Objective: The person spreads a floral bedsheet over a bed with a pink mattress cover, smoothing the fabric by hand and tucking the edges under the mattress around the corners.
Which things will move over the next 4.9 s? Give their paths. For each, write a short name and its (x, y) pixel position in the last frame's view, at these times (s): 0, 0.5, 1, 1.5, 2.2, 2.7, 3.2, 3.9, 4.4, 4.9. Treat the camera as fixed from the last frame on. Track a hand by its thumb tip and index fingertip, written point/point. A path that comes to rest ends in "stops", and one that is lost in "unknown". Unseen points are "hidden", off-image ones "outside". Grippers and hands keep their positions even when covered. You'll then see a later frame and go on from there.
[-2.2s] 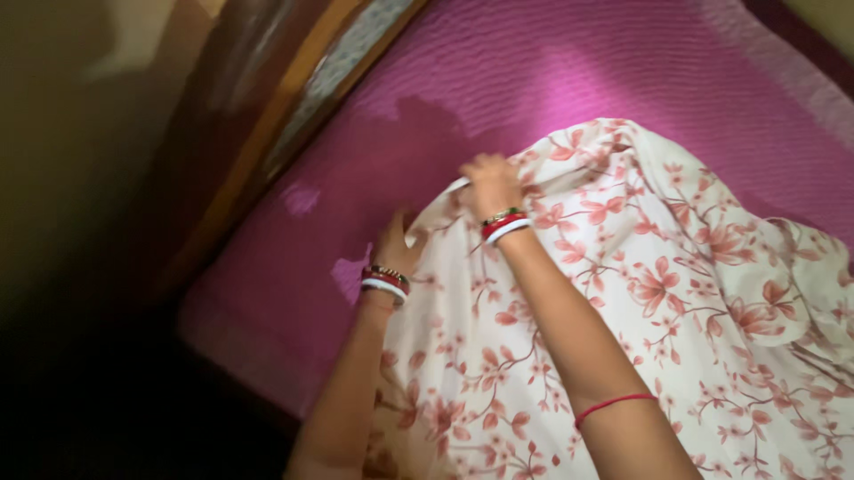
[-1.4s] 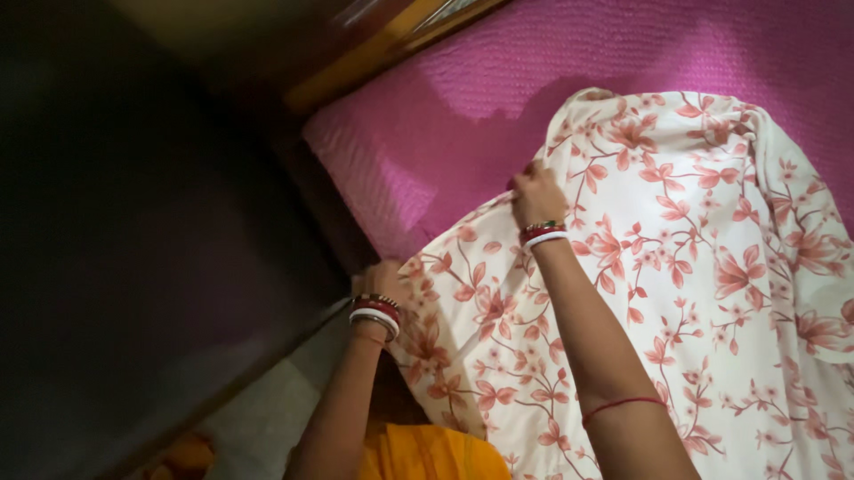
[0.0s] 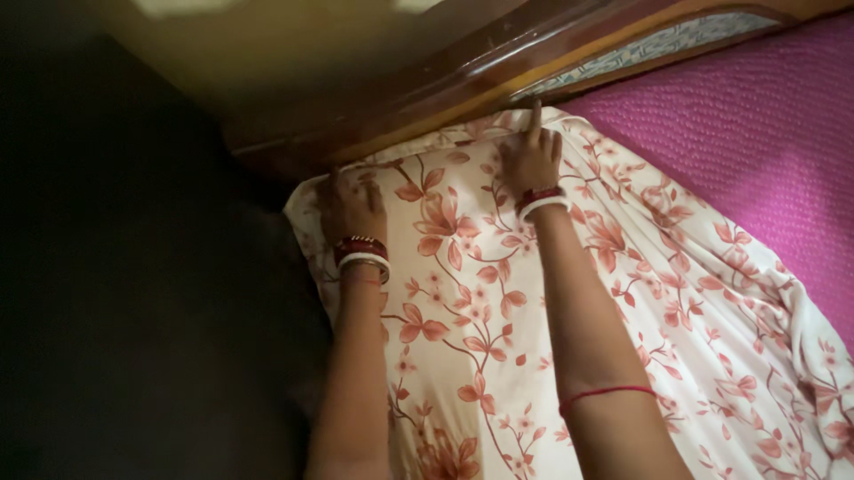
white floral bedsheet: (574, 307) (615, 356) (688, 443) (659, 401) (555, 303) (553, 295) (599, 329) (661, 389) (669, 378) (690, 329)
left hand: (372, 186)/(340, 170) (473, 297)/(445, 258) (555, 374)/(544, 331) (518, 307)/(484, 269) (350, 194)/(329, 195) (327, 186)/(311, 186) (477, 222)/(463, 188) (586, 247)/(595, 203) (723, 242)/(734, 214) (770, 127)/(775, 116)
right hand: (500, 151)/(527, 111) (524, 284)/(559, 247) (590, 416)/(627, 392) (535, 409)/(566, 377) (423, 293)/(438, 264) (410, 266)/(413, 252) (515, 307)/(541, 283) (593, 302)/(642, 282) (595, 287)/(631, 261) (630, 240)/(676, 210)

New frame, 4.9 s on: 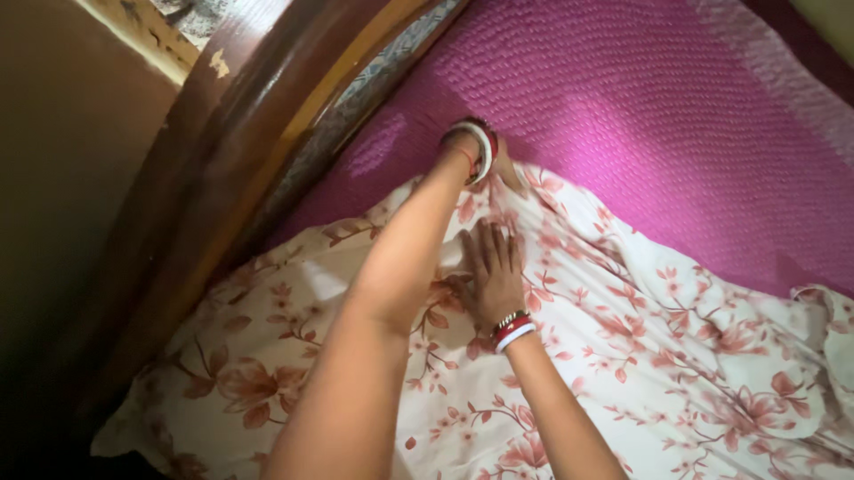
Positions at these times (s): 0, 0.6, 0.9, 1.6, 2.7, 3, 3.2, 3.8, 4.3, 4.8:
white floral bedsheet: (547, 347) (487, 299) (482, 294) (475, 291) (498, 325) (453, 315) (451, 307) (419, 292) (421, 288) (391, 324)
left hand: (490, 111)/(489, 98) (448, 206)/(444, 183) (400, 176)/(405, 173) (391, 174)/(379, 169) (367, 325)/(317, 298) (286, 312)/(240, 299) (269, 318)/(232, 310) (242, 312)/(229, 324) (246, 334)/(224, 335) (241, 365)/(186, 370)
right hand: (452, 279)/(469, 230) (452, 183)/(462, 162) (458, 165)/(464, 159) (478, 90)/(474, 90) (392, 303)/(408, 255) (328, 284)/(318, 247) (307, 265)/(301, 230) (286, 232)/(277, 200) (280, 260)/(275, 235) (287, 356)/(276, 316)

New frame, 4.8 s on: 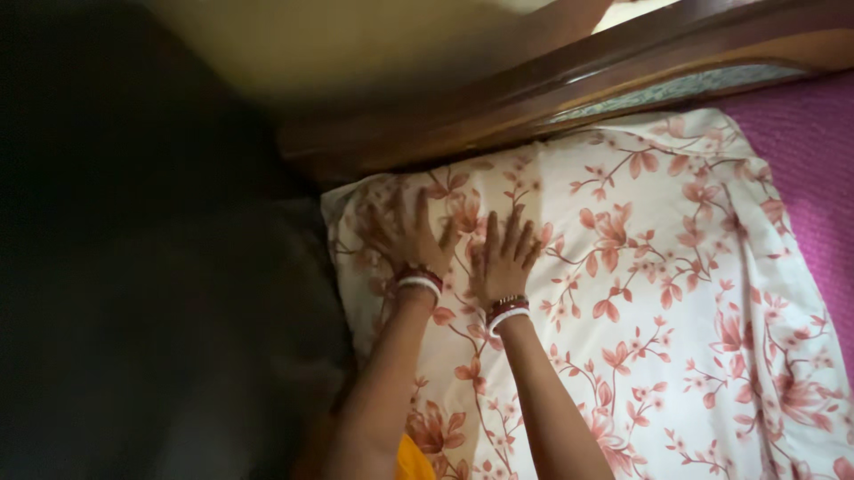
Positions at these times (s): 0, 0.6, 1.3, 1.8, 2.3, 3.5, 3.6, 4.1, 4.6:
white floral bedsheet: (594, 300) (586, 305) (665, 476) outside outside outside stops
left hand: (454, 222)/(421, 189) (374, 177)/(362, 177) (507, 357)/(500, 306) outside outside outside outside outside outside
right hand: (475, 244)/(496, 212) (443, 236)/(454, 200) (487, 384)/(524, 352) outside outside outside outside outside outside

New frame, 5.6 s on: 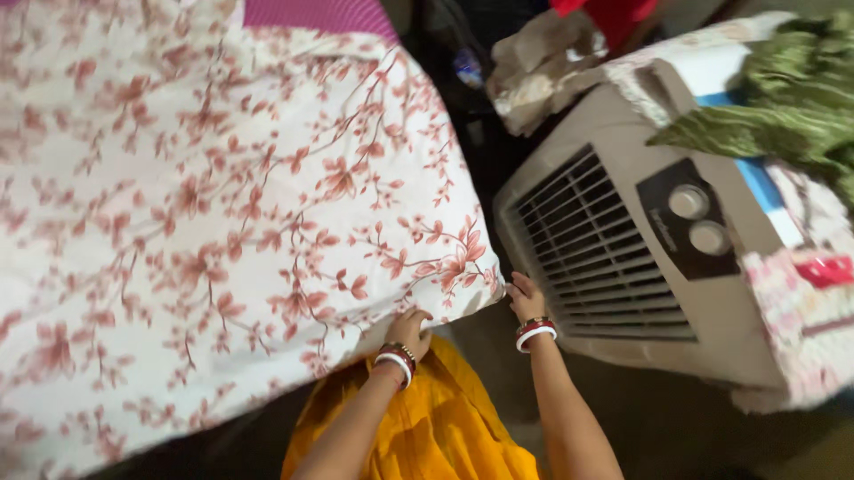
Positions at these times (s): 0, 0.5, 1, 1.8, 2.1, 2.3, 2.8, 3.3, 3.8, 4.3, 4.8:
white floral bedsheet: (227, 200) (252, 237) (236, 238) (126, 232) (99, 201) (112, 190) (118, 108) (128, 31) (167, 45) (168, 9) (170, 69)
left hand: (428, 331)/(429, 319) (442, 313)/(445, 310) (448, 322)/(451, 319) (381, 265)/(384, 258) (344, 188)/(344, 180) (317, 144)/(318, 135) (247, 20)/(251, 12) outside outside outside (391, 46)/(388, 33)
right hand: (507, 282)/(513, 269) (518, 260)/(521, 256) (525, 267)/(528, 259) (463, 204)/(459, 193) (429, 153)/(426, 143) (387, 110)/(383, 100) (314, 8)/(310, 0) outside outside outside (400, 81)/(411, 71)

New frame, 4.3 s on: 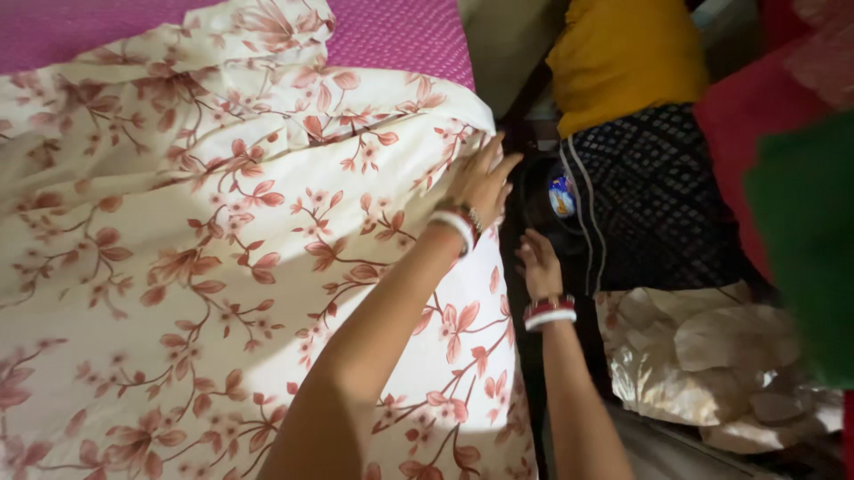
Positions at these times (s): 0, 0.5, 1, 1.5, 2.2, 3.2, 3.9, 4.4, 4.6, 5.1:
white floral bedsheet: (247, 260) (203, 359) outside outside outside outside outside outside outside outside
left hand: (506, 191)/(517, 159) outside/(533, 457) outside outside outside outside outside outside outside outside
right hand: (522, 249)/(524, 236) (510, 474)/(529, 437) outside outside outside outside outside outside outside outside

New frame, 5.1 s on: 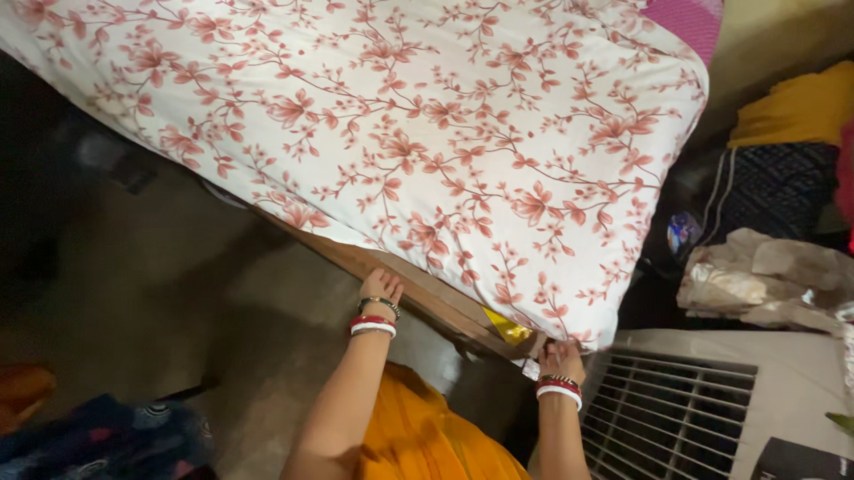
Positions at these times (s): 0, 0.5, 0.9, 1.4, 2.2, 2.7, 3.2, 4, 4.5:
white floral bedsheet: (387, 133) (371, 110) (362, 87) (347, 60) (367, 60) (344, 28) outside outside outside
left hand: (378, 266)/(383, 266) (312, 197)/(322, 205) (288, 154)/(301, 167) (261, 105)/(285, 110) (253, 126)/(251, 134) (186, 106)/(201, 114) (171, 62)/(193, 75) (150, 21)/(166, 36) outside
right hand: (571, 341)/(564, 339) (443, 271)/(437, 260) (371, 209)/(363, 211) (382, 188)/(377, 197) (354, 175)/(341, 186) (310, 125)/(300, 136) (263, 88)/(257, 94) (227, 80)/(225, 88) (241, 58)/(253, 68)

